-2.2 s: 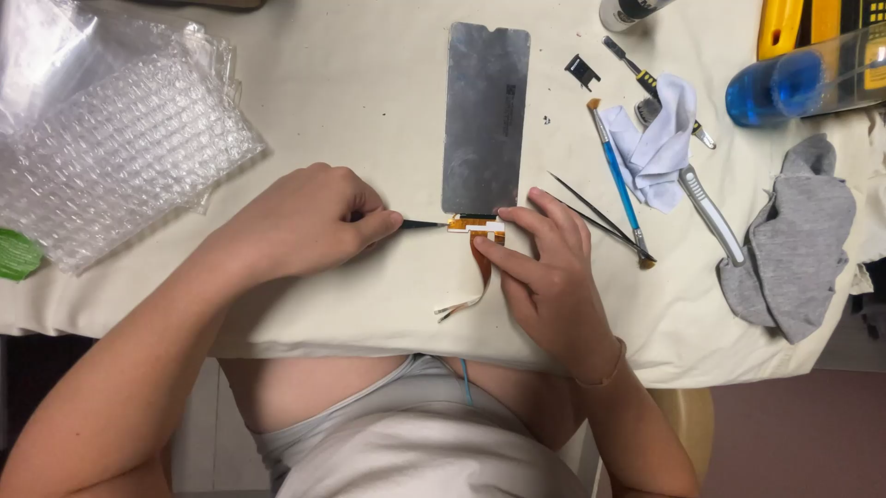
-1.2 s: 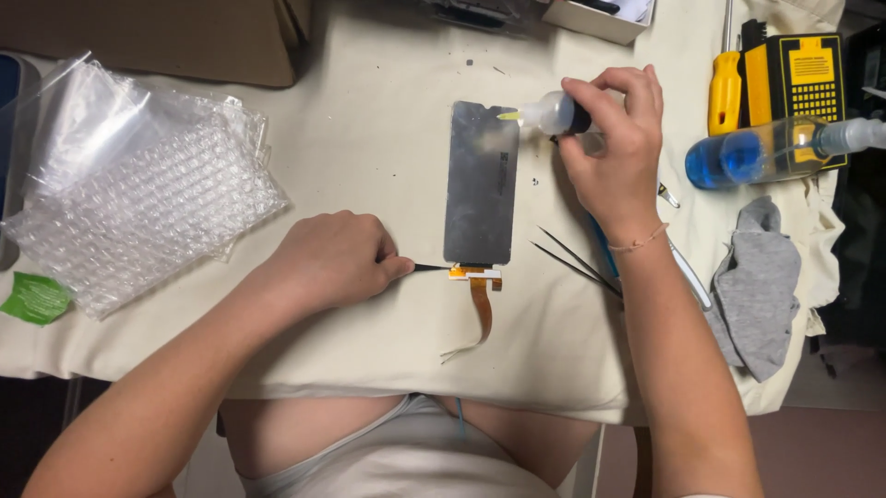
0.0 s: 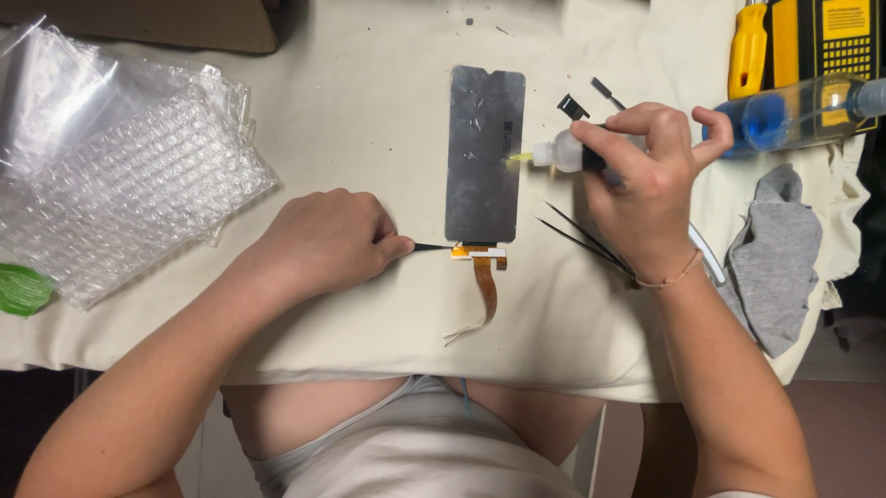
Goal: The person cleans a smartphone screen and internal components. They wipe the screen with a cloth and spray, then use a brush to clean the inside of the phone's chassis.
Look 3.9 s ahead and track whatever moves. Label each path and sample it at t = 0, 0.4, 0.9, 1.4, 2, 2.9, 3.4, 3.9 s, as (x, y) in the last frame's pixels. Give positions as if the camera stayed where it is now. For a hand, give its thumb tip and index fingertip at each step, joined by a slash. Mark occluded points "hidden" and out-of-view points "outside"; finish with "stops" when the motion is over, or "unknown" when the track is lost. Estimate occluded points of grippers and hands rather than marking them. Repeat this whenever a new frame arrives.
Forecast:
small needle-tip squeeze bottle: (581, 152) (586, 189) (684, 21) (671, 29) stops
white cleaning cloth: (647, 170) (647, 170) (647, 170) (647, 170) (639, 176) (490, 163) (478, 152) (473, 96)
left hand: (406, 242)/(389, 260) (401, 233)/(378, 261) (405, 242)/(380, 269) (403, 239)/(376, 269) (400, 236)/(372, 271) (396, 233)/(373, 266) (397, 228)/(375, 258) (403, 239)/(380, 262)
right hand: (607, 159)/(573, 132) (594, 190)/(578, 170) (637, 43)/(687, 12) (645, 167)/(665, 186) (634, 196)/(650, 183) (453, 225)/(443, 174) (454, 244)/(435, 170) (449, 190)/(439, 101)

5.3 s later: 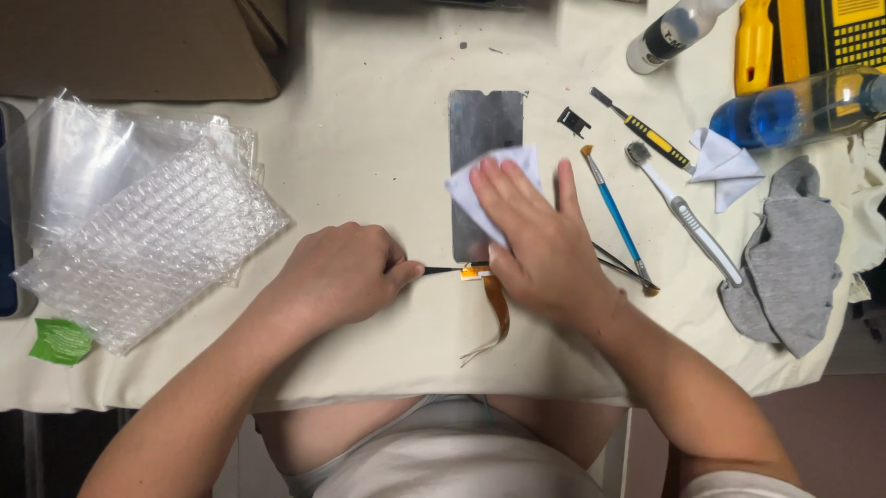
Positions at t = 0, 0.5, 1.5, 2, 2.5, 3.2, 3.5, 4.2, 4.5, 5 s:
white cleaning cloth: (494, 188) (474, 128) (506, 195) (518, 220) (523, 143) (525, 145) (539, 190) (538, 210) (492, 132) (516, 151)
right hand: (496, 245)/(474, 173) (471, 189)/(452, 112) (516, 251)/(489, 179) (536, 295)/(500, 214) (524, 195)/(504, 124) (513, 193)/(505, 125) (509, 259)/(504, 194) (507, 278)/(491, 214) (480, 210)/(461, 126) (499, 190)/(503, 131)

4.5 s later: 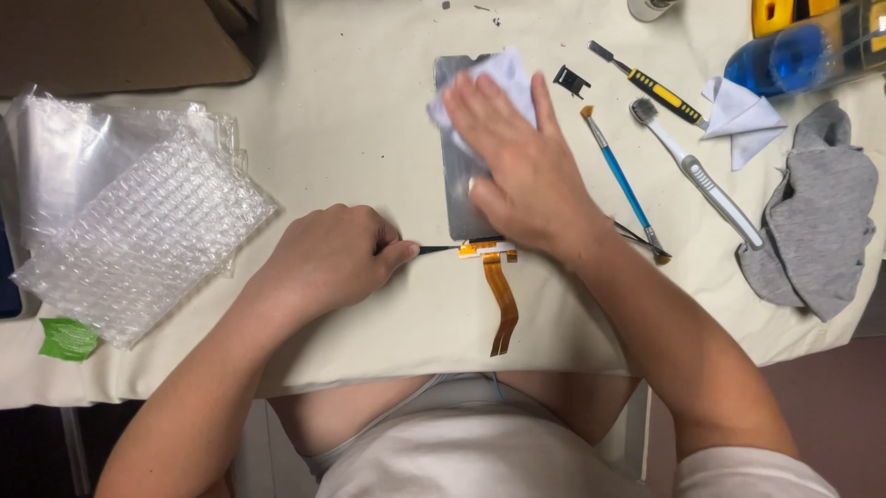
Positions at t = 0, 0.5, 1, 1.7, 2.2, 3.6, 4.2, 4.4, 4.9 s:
white cleaning cloth: (482, 97) (508, 115) (510, 117) (519, 146) (500, 106) (554, 91) stops
dark gray tweezers: (426, 249) (426, 237) (433, 231) (429, 242) (437, 260) (428, 275) (485, 285) (481, 279) (486, 273)
black pointed tweezers: (630, 237) (630, 237) (630, 237) (630, 237) (630, 237) (630, 237) (627, 234) (621, 255) (627, 283)
left hand: (411, 247)/(390, 272) (411, 245)/(391, 267) (410, 246)/(391, 268) (413, 246)/(392, 271) (413, 247)/(390, 273) (410, 267)/(371, 275) (456, 272)/(432, 257) (445, 267)/(438, 260) (447, 263)/(433, 262)
right hand: (473, 183)/(446, 92) (490, 159)/(491, 95) (492, 161)/(494, 95) (511, 206)/(499, 139) (494, 149)/(473, 71) (584, 234)/(586, 196) (591, 225)/(605, 211) (596, 243)/(594, 233) (587, 268)/(582, 271)

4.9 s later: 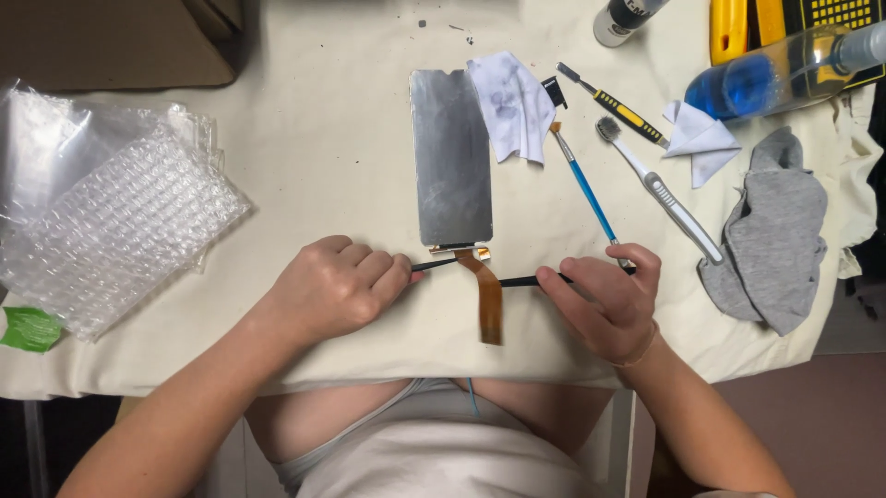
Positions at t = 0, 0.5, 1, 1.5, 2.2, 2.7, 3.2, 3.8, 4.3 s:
phone screen panel with orange flex cable: (453, 158) (453, 158) (453, 158) (453, 158) (453, 158) (449, 154) (440, 98) (445, 177) (444, 182)
dark gray tweezers: (419, 267) (417, 266) (413, 263) (376, 224) (367, 177) (299, 130) stops
black pointed tweezers: (551, 279) (539, 280) (536, 269) (510, 172) (581, 149) (593, 159) stops
left hand: (411, 268)/(397, 266) (409, 269)/(397, 265) (409, 266)/(393, 263) (379, 229)/(357, 231) (365, 194)/(342, 184) (429, 269)/(459, 174) (432, 141)/(458, 109) (421, 161)/(422, 121) (432, 258)/(408, 105)
right hand: (546, 277)/(541, 279) (542, 273)/(535, 273) (538, 263)/(532, 266) (503, 175)/(499, 177) (552, 168)/(580, 115) (460, 241)/(458, 211) (471, 172)/(476, 133) (469, 188)/(478, 178) (843, 9)/outside

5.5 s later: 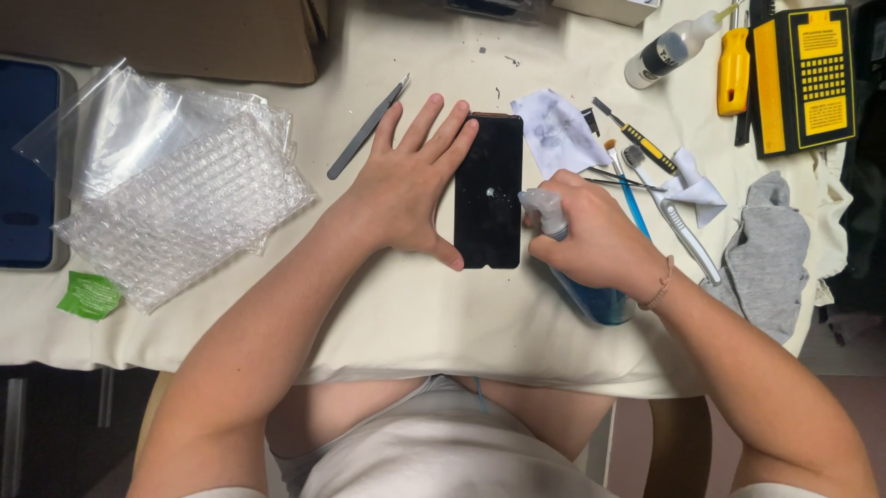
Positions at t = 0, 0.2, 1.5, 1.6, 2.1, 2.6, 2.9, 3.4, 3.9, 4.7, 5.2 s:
spray bottle with blue liquid: (579, 266) (583, 266) (748, 87) stops
folded white cleaning cloth: (694, 188) (694, 188) (695, 178) (702, 182) (507, 186) (501, 182) (495, 183) (492, 148) (485, 211) (489, 155) (496, 243)
left hand: (460, 271)/(473, 123) (461, 272)/(470, 116) (459, 270)/(465, 119) (460, 269)/(466, 120) (469, 270)/(455, 113) (467, 275)/(456, 121) (460, 274)/(458, 118) (453, 277)/(460, 118) (457, 275)/(450, 113) (457, 276)/(456, 119) (458, 275)/(458, 121)
right hand: (545, 242)/(532, 229) (550, 241)/(533, 226) (690, 189)/(705, 178) (710, 192)/(715, 181) (486, 220)/(483, 187) (494, 226)/(482, 177) (517, 215)/(483, 179) (525, 162)/(481, 123) (525, 237)/(468, 194) (522, 179)/(481, 130) (497, 264)/(476, 224)

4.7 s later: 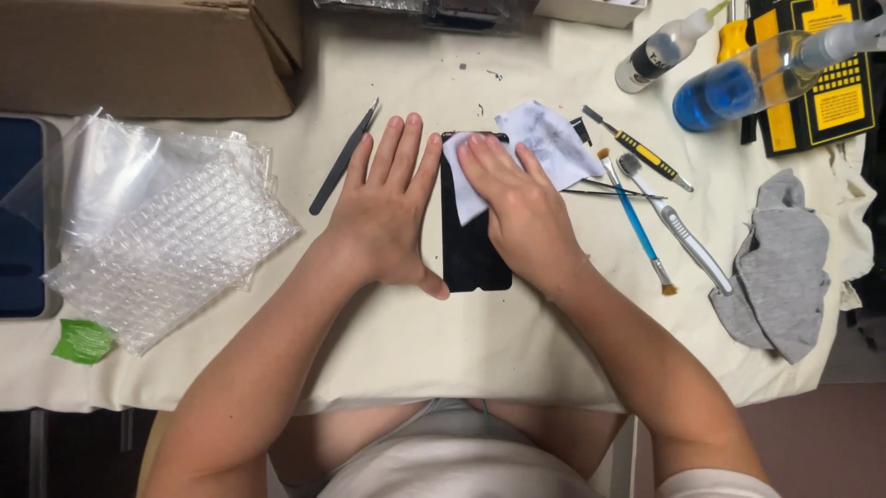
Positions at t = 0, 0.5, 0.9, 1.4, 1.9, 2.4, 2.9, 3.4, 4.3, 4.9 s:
folded white cleaning cloth: (472, 172) (483, 263) (458, 246) (468, 157) (467, 161) (468, 163) (461, 162) (500, 250) (504, 263) (538, 278)
left hand: (449, 296)/(437, 137) (446, 298)/(437, 140) (448, 296)/(438, 142) (451, 295)/(435, 141) (449, 296)/(435, 141) (449, 298)/(436, 142) (450, 297)/(436, 143) (449, 297)/(443, 140) (459, 291)/(440, 137) (431, 287)/(443, 137)
right hand: (509, 195)/(462, 148) (487, 284)/(463, 244) (460, 267)/(435, 230) (461, 180)/(449, 138) (461, 181)/(451, 139) (460, 182)/(455, 141) (451, 186)/(448, 141) (517, 277)/(479, 234) (522, 281)/(483, 251) unknown

